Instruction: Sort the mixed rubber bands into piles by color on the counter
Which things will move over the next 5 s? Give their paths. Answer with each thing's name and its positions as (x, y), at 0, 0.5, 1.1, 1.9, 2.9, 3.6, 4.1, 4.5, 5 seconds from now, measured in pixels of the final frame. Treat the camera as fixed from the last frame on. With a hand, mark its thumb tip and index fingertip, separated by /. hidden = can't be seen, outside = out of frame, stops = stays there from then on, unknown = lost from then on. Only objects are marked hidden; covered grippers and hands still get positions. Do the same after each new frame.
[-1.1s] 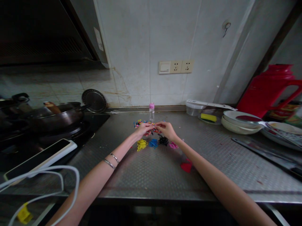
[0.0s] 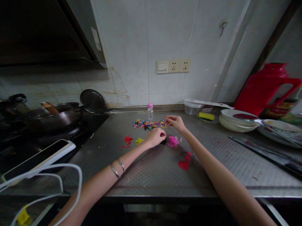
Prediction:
left hand: (166, 137)/(166, 138) (161, 129)/(162, 129) (149, 132)/(150, 131) (150, 132)/(151, 132) (156, 132)/(157, 131) (134, 126)/(134, 126) (136, 127)/(136, 127) (137, 124)/(137, 125) (152, 127)/(154, 127)
right hand: (166, 119)/(165, 118) (164, 127)/(163, 127) (163, 130)/(160, 130) (160, 133)/(155, 129) (165, 131)/(160, 126) (167, 126)/(165, 126) (168, 127)/(166, 127) (169, 127)/(167, 126) (156, 128)/(153, 125)

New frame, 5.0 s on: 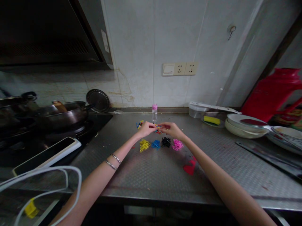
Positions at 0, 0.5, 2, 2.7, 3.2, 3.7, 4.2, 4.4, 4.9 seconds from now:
yellow rubber band: hidden hidden (140, 128) (147, 142) hidden hidden hidden hidden hidden
yellow rubber band: hidden hidden hidden hidden (169, 127) (148, 132) hidden hidden hidden
left hand: (157, 129)/(158, 129) (150, 126)/(150, 126) (140, 129)/(140, 129) (147, 141)/(147, 142) (141, 126)/(142, 127) (137, 119)/(138, 120) (138, 123)/(138, 124) (140, 124)/(140, 125) (140, 125)/(140, 126)
right hand: (161, 130)/(158, 127) (167, 130)/(165, 130) (178, 133)/(174, 132) (169, 130)/(169, 129) (169, 128)/(170, 129) (149, 134)/(149, 135) (151, 128)/(150, 129) (162, 119)/(161, 120) (170, 125)/(168, 126)

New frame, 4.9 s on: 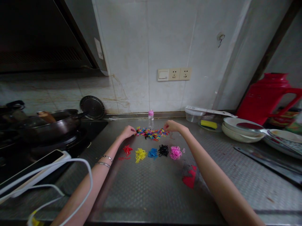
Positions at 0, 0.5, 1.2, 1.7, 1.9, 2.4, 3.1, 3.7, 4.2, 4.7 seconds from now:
yellow rubber band: (136, 132) (138, 128) (142, 146) hidden hidden hidden hidden hidden hidden hidden
blue rubber band: hidden hidden hidden (156, 134) (147, 143) (153, 151) hidden hidden hidden hidden
black rubber band: hidden hidden hidden hidden hidden hidden hidden (138, 136) (140, 136) (167, 146)
left hand: (136, 133)/(136, 133) (137, 128)/(138, 129) (141, 146)/(143, 147) (137, 131)/(137, 132) (135, 134)/(135, 134) (135, 136)/(135, 136) (138, 134)/(138, 135) (139, 136)/(138, 137) (140, 136)/(140, 137) (166, 145)/(166, 146)
right hand: (167, 131)/(165, 132) (168, 136)/(167, 137) (165, 136)/(166, 137) (157, 136)/(158, 138) (150, 144)/(149, 146) (155, 153)/(151, 150) (181, 152)/(176, 151) (178, 146)/(173, 144) (179, 143)/(174, 142) (183, 142)/(179, 140)

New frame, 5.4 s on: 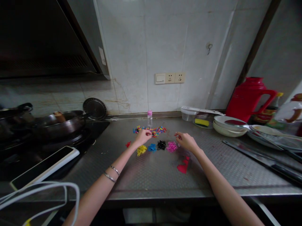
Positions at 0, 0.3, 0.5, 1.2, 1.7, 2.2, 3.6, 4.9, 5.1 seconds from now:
left hand: (152, 136)/(153, 136) (137, 134)/(138, 134) (133, 134)/(135, 133) (132, 134)/(133, 133) (130, 137)/(132, 136) (130, 137)/(131, 136) (128, 138)/(130, 137) stops
right hand: (178, 138)/(175, 136) (179, 138)/(176, 136) (179, 138)/(176, 137) (174, 135)/(171, 133) (165, 132)/(164, 129) (164, 130)/(163, 126) (163, 132)/(161, 128) (159, 137)/(159, 138) (158, 137)/(159, 137)

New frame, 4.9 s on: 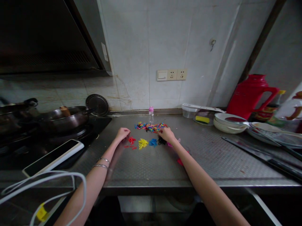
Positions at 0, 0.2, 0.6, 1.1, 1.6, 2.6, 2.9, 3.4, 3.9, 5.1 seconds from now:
yellow rubber band: hidden hidden (159, 132) (143, 141) hidden hidden hidden hidden hidden hidden
blue rubber band: hidden hidden hidden hidden (136, 129) (150, 137) (152, 138) hidden hidden hidden
left hand: (128, 133)/(130, 132) (129, 132)/(130, 132) (129, 132)/(130, 132) (133, 132)/(133, 132) (136, 128)/(135, 129) (150, 137)/(150, 138) (151, 138)/(153, 137) (145, 133)/(146, 131) (142, 133)/(144, 132) (140, 133)/(142, 132)
right hand: (159, 133)/(160, 133) (159, 133)/(159, 133) (159, 131)/(159, 131) (144, 141)/(143, 140) (151, 134)/(149, 133) (165, 129)/(163, 128) (169, 129)/(166, 129) (170, 126)/(168, 126) (166, 125)/(165, 124) (167, 125)/(166, 124)

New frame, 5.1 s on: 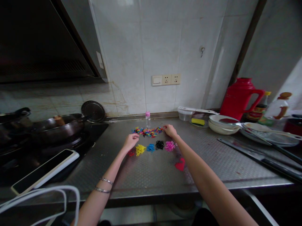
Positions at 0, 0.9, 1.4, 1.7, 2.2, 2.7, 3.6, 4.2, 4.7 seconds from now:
red rubber band: (164, 128) (131, 144) hidden hidden hidden hidden hidden hidden hidden
blue rubber band: hidden hidden hidden hidden hidden (133, 131) (149, 138) hidden hidden
left hand: (138, 139)/(140, 137) (128, 135)/(130, 134) (128, 130)/(130, 130) (131, 132)/(131, 132) (132, 133)/(133, 133) (132, 132)/(132, 133) (148, 139)/(149, 139) (145, 137)/(146, 137) (145, 138)/(146, 137)
right hand: (165, 128)/(163, 127) (135, 145)/(130, 144) (157, 122)/(153, 120) (161, 127)/(159, 125) (167, 132)/(164, 131) (170, 134)/(167, 133) (164, 130)/(163, 130) (161, 130)/(160, 129) (163, 128)/(161, 126)

